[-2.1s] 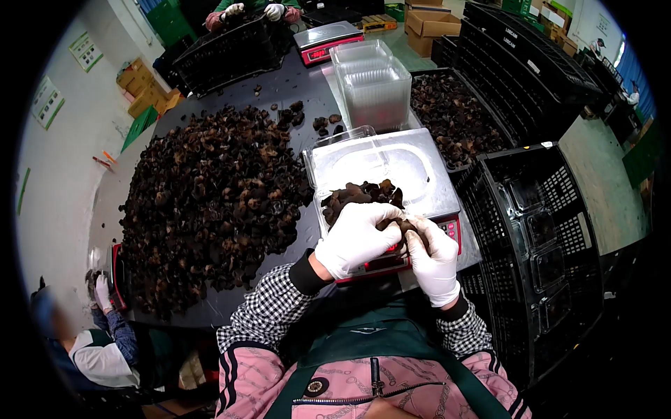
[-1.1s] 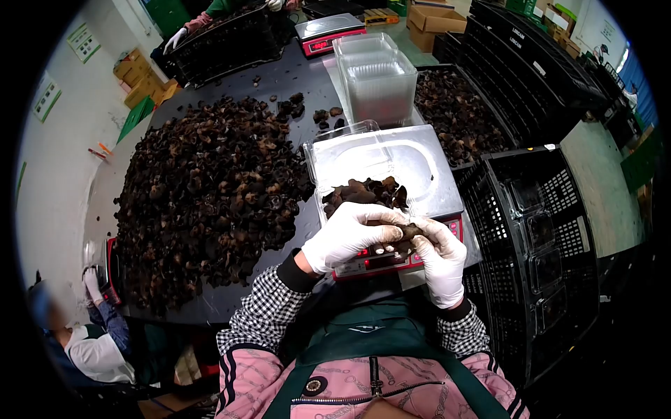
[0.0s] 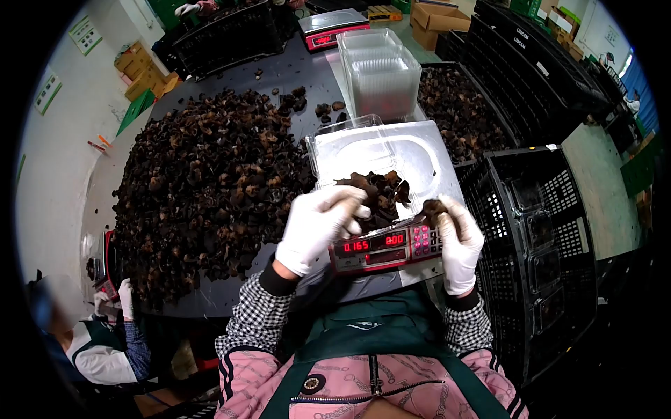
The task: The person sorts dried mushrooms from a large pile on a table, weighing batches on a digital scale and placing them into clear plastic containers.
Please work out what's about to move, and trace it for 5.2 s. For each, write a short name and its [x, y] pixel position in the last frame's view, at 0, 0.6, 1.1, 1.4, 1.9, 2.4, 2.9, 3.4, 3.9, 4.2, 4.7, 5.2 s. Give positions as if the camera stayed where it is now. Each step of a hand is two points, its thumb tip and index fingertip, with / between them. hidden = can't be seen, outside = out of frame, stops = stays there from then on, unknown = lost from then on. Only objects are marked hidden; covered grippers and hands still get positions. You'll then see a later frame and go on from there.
clear plastic clamshell container: [365, 188] [366, 191] [366, 190] [374, 199] [368, 204] [479, 233] [544, 280] [526, 274] hidden hidden hidden hidden
clear plastic clamshell container: hidden hidden hidden hidden hidden hidden hidden hidden hidden [367, 63] [347, 51] [365, 164]
left hand: [353, 197]/[361, 196] [304, 144]/[294, 133] [286, 98]/[305, 103] [338, 225]/[342, 212] [332, 237]/[326, 210] [411, 267]/[403, 220] [417, 238]/[411, 213] [395, 229]/[390, 205] [348, 260]/[354, 272] [266, 223]/[266, 211] [265, 216]/[262, 203] [372, 200]/[364, 172]
right hand: [437, 218]/[439, 201] [410, 215]/[411, 203] [436, 209]/[438, 199] [435, 199]/[423, 200] [415, 215]/[411, 208] [528, 259]/[530, 229] [555, 270]/[562, 257] [521, 282]/[531, 269] [445, 101]/[440, 89] [386, 80]/[367, 67] [372, 62]/[368, 44] [386, 228]/[373, 217]

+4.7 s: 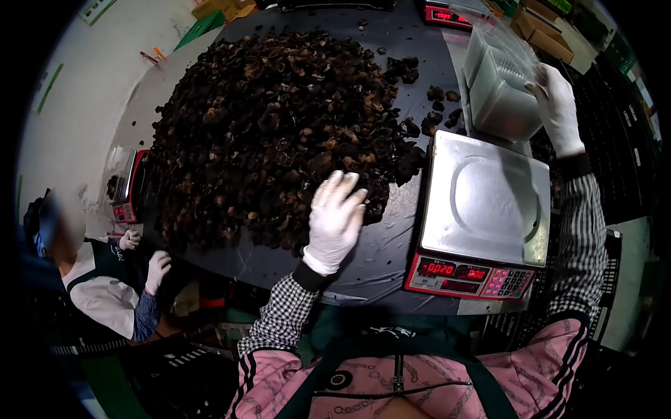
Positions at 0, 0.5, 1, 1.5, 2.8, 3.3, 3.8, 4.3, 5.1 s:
clear plastic clamshell container: [505, 54] [490, 195] [501, 205] [495, 211] stops
brown mushroom piece: hidden [511, 227] [527, 220] stops
left hand: [358, 206]/[361, 191] [502, 254]/[514, 226] [406, 196]/[409, 182] [349, 254]/[352, 232] [283, 296]/[280, 284] [355, 260]/[355, 250] [334, 267]/[333, 255] [337, 281]/[340, 266] [363, 257]/[359, 237]
right hand: [530, 83]/[536, 65] [483, 267]/[479, 255] [475, 266]/[480, 251] [456, 300]/[468, 282] [400, 309]/[394, 302] [388, 311]/[379, 307] [388, 298]/[375, 293] [410, 278]/[371, 283] [402, 286]/[375, 292]

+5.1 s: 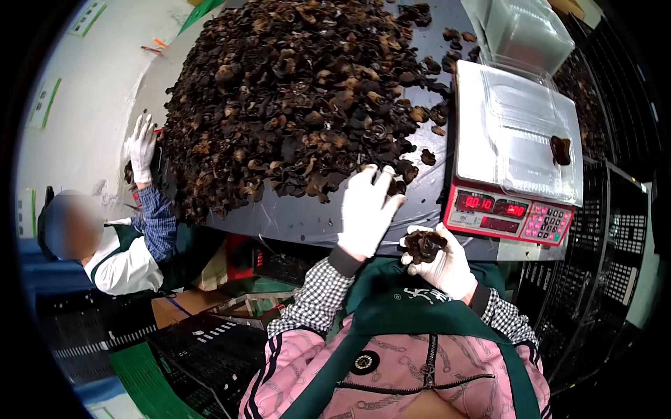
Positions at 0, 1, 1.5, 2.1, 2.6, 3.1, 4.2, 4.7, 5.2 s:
small bunch of brown mushrooms: [425, 246] [566, 177] [561, 149] [563, 146] [563, 147] [549, 158] hidden hidden hidden
small dark mushroom piece: hidden [524, 159] [533, 141] stops
left hand: [395, 193]/[390, 170] [517, 176]/[529, 147] [513, 200]/[522, 180] [446, 216]/[457, 198] [447, 220]/[456, 205] [427, 211]/[437, 198] [233, 31]/[224, 25] [243, 13]/[240, 7] [276, 26]/[272, 3]
right hand: [439, 223]/[411, 231] [577, 176]/[577, 158] [575, 140]/[571, 132] [573, 146]/[572, 133] [574, 151]/[576, 143] [563, 173]/[569, 136] [250, 6]/outside outside [296, 23]/[285, 4]

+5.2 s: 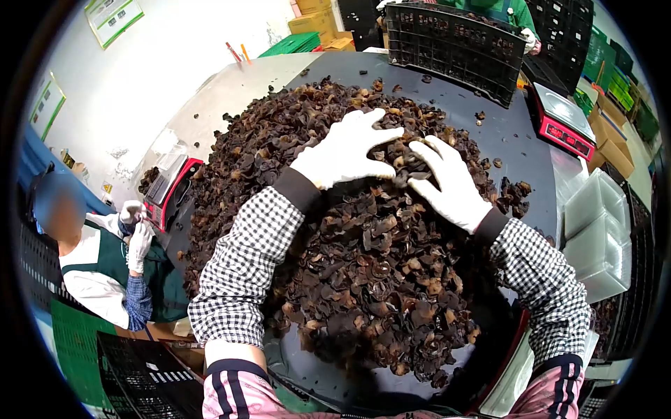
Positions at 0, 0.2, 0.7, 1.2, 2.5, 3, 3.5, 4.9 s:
large handful of dark mushrooms: [402, 162] [403, 174] [285, 282] [248, 387] hidden hidden hidden hidden
small handful of brown mushrooms: hidden hidden hidden hidden hidden [402, 136] [467, 107] [418, 181]
left hand: [391, 170]/[399, 129] [398, 169]/[415, 145] [282, 253]/[287, 240] [238, 378]/[238, 367] [247, 344]/[264, 328] [217, 350]/[203, 338] [312, 149]/[316, 130] [391, 197]/[399, 182]
right hand: [417, 182]/[416, 147] [422, 176]/[409, 148] [296, 277]/[296, 275] [255, 402]/[241, 375] [261, 374]/[250, 357] [413, 139]/[396, 120] [478, 100]/[475, 90] [420, 179]/[418, 167]

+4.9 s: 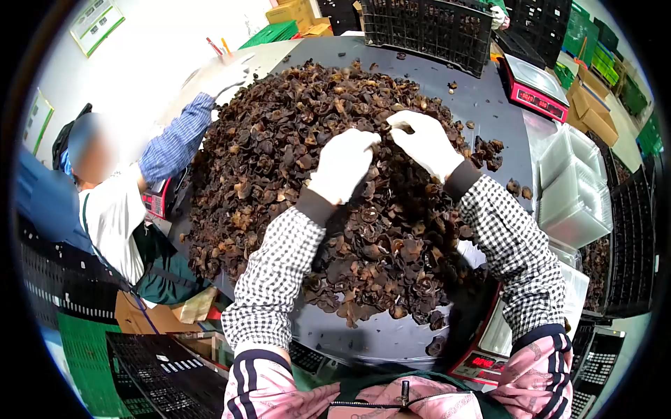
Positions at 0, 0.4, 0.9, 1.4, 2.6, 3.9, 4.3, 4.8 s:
small handful of brown mushrooms: [392, 134] [376, 163] [363, 219] [388, 261] hidden hidden hidden hidden
left hand: [370, 148]/[376, 136] [374, 186]/[376, 174] [356, 193]/[374, 185] [366, 247]/[385, 227] [316, 357]/[311, 355] [410, 359]/[418, 357] stops
right hand: [393, 131]/[392, 123] [382, 170]/[376, 161] [365, 205]/[370, 203] [376, 266]/[383, 256] [463, 401]/[456, 407] [452, 391]/[454, 402] stops

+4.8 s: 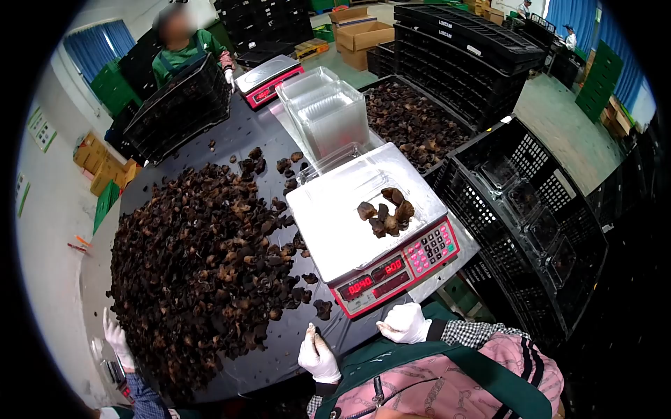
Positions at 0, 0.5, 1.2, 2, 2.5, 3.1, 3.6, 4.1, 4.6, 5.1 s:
left hand: [314, 335]/[311, 327] [314, 336]/[312, 328] [317, 335]/[311, 326] [316, 336]/[313, 327] [317, 335]/[312, 326] [316, 336]/[312, 327] [310, 337]/[303, 326] [255, 257]/[240, 241] [278, 280]/[280, 267] [326, 314]/[315, 294]

